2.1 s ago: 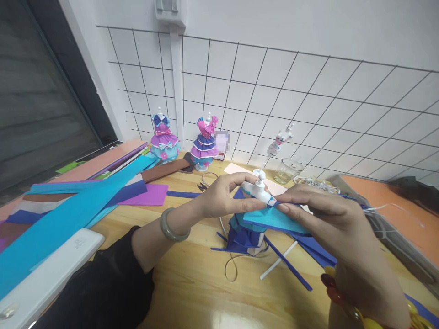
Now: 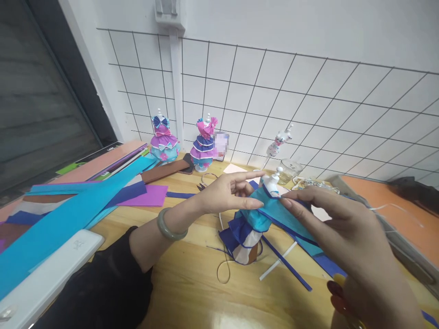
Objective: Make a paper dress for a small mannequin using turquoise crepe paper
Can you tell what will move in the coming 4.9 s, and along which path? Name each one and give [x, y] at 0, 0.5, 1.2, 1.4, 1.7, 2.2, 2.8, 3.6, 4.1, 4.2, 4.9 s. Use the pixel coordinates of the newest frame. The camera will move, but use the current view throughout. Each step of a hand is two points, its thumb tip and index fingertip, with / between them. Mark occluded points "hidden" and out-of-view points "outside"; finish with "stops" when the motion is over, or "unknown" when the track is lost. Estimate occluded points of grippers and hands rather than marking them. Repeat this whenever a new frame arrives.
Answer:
turquoise crepe paper strip with dark blue trim: [285, 218] [284, 218] [286, 226] [286, 225] [284, 222] [283, 230] [283, 232] [287, 231] [290, 232] [292, 233] [288, 227]
left hand: [264, 208]/[269, 173] [259, 218]/[267, 172] [261, 199]/[249, 177] [261, 204]/[259, 178] [257, 200]/[257, 186] [256, 198]/[256, 186] [262, 199]/[259, 186] [265, 204]/[263, 191] [268, 207]/[264, 192] [273, 211]/[264, 193] [269, 200]/[266, 190]
right hand: [287, 202]/[285, 206] [286, 203]/[285, 207] [282, 204]/[275, 202] [283, 202]/[275, 201] [285, 206]/[279, 208] [283, 209]/[276, 210] [276, 211]/[270, 212] [281, 205]/[280, 213] [280, 203]/[280, 210] [279, 202]/[279, 208] [276, 203]/[269, 198]

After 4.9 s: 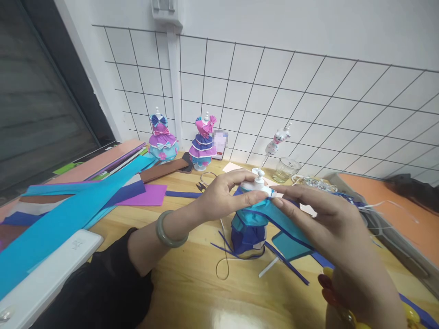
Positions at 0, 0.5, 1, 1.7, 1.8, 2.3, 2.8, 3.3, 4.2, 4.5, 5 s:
turquoise crepe paper strip with dark blue trim: [287, 224] [284, 222] [277, 218] [284, 209] [285, 207] [280, 206] [280, 206] [275, 205] [276, 205] [276, 205] [276, 214]
left hand: [268, 198]/[265, 188] [265, 194]/[267, 186] [265, 196]/[271, 190] [257, 178]/[251, 163] [264, 188]/[255, 180] [272, 208]/[257, 210] [273, 211]/[257, 209] [274, 207]/[261, 208] [272, 216]/[263, 212] [263, 197]/[251, 182] [268, 201]/[263, 174]
right hand: [275, 200]/[268, 195] [275, 200]/[267, 189] [274, 201]/[271, 183] [283, 189]/[284, 191] [284, 186]/[285, 188] [279, 185]/[281, 186] [279, 184]/[279, 186] [274, 189]/[276, 189] [275, 187]/[277, 189] [275, 189]/[276, 190] [270, 195]/[270, 191]

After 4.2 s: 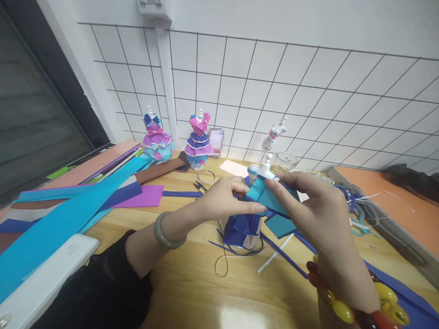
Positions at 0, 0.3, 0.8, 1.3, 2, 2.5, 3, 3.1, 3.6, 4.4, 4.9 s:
small white mannequin with layered paper skirt: [248, 218] [250, 210] [249, 212] [246, 216] [245, 216] [242, 215] [242, 214] [243, 216] [244, 220] stops
turquoise crepe paper strip with dark blue trim: [271, 201] [271, 201] [271, 210] [269, 216] [267, 219] [265, 222] [271, 215] [274, 213] [268, 215] stops
left hand: [267, 212]/[259, 209] [258, 193]/[246, 179] [263, 197]/[257, 171] [263, 199]/[253, 174] [257, 203]/[252, 180] [255, 199]/[248, 178] [257, 200]/[247, 179] [257, 201]/[246, 180] [252, 210]/[248, 184] [248, 207]/[257, 178] [249, 199]/[239, 176]
right hand: [270, 183]/[272, 184] [269, 184]/[271, 185] [264, 191]/[265, 187] [267, 201]/[257, 186] [263, 207]/[254, 183] [259, 207]/[252, 180] [269, 199]/[266, 180] [273, 198]/[269, 191] [271, 198]/[271, 203] [272, 202]/[266, 206] [271, 200]/[266, 205]

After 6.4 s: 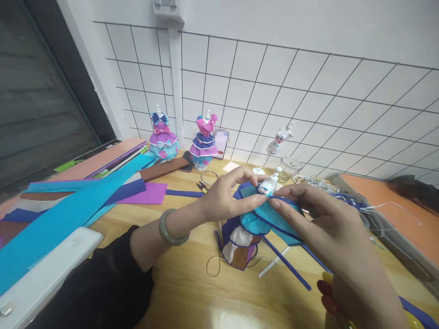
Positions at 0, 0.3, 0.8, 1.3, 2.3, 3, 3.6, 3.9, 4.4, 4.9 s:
left hand: [264, 203]/[258, 190] [264, 201]/[258, 189] [264, 203]/[258, 190] [268, 206]/[260, 192] [265, 204]/[256, 192] [261, 206]/[255, 196] [256, 202]/[257, 195] [258, 198]/[257, 193] [265, 195]/[258, 182] [263, 193]/[264, 187]
right hand: [274, 201]/[274, 200] [277, 204]/[272, 209] [278, 203]/[275, 207] [278, 201]/[278, 206] [276, 200]/[272, 205] [271, 205]/[270, 207] [271, 206]/[269, 204] [273, 208]/[271, 198] stops

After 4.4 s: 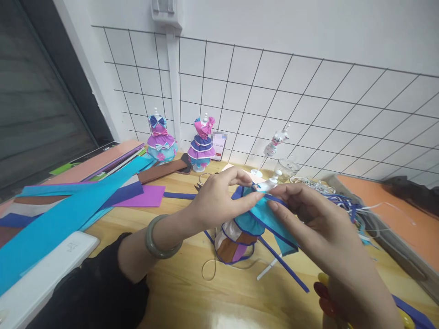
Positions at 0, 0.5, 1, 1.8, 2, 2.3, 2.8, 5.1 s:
turquoise crepe paper strip with dark blue trim: [274, 221] [273, 222] [279, 217] [282, 221] [282, 221] [278, 221] [277, 213] [281, 224]
left hand: [261, 197]/[254, 184] [259, 195]/[261, 190] [256, 189]/[256, 186] [258, 192]/[258, 188] [258, 192]/[257, 189] [257, 190]/[256, 187] [258, 189]/[258, 186] [262, 203]/[266, 188]
right hand: [270, 204]/[268, 198] [270, 205]/[267, 198] [281, 201]/[280, 194] [281, 201]/[281, 212] [282, 200]/[283, 212] [275, 208]/[277, 213] [272, 214]/[276, 207] [287, 189]/[295, 213]

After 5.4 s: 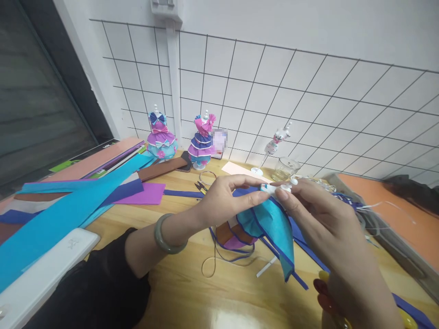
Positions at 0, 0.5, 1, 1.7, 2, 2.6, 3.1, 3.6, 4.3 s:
turquoise crepe paper strip with dark blue trim: [276, 225] [277, 219] [282, 215] [284, 213] [284, 213] [276, 217] [272, 218] [270, 215] [276, 224]
left hand: [269, 197]/[270, 187] [264, 189]/[260, 185] [262, 187]/[257, 184] [263, 188]/[256, 185] [262, 188]/[257, 185] [266, 195]/[261, 185] [264, 197]/[261, 188] [261, 200]/[254, 189] [262, 200]/[255, 191]
right hand: [279, 193]/[279, 208] [289, 191]/[281, 197] [283, 204]/[285, 212] [281, 198]/[282, 208] [280, 196]/[281, 204] [273, 199]/[272, 208] [273, 201]/[272, 213] [277, 208]/[268, 212] [277, 205]/[271, 218]

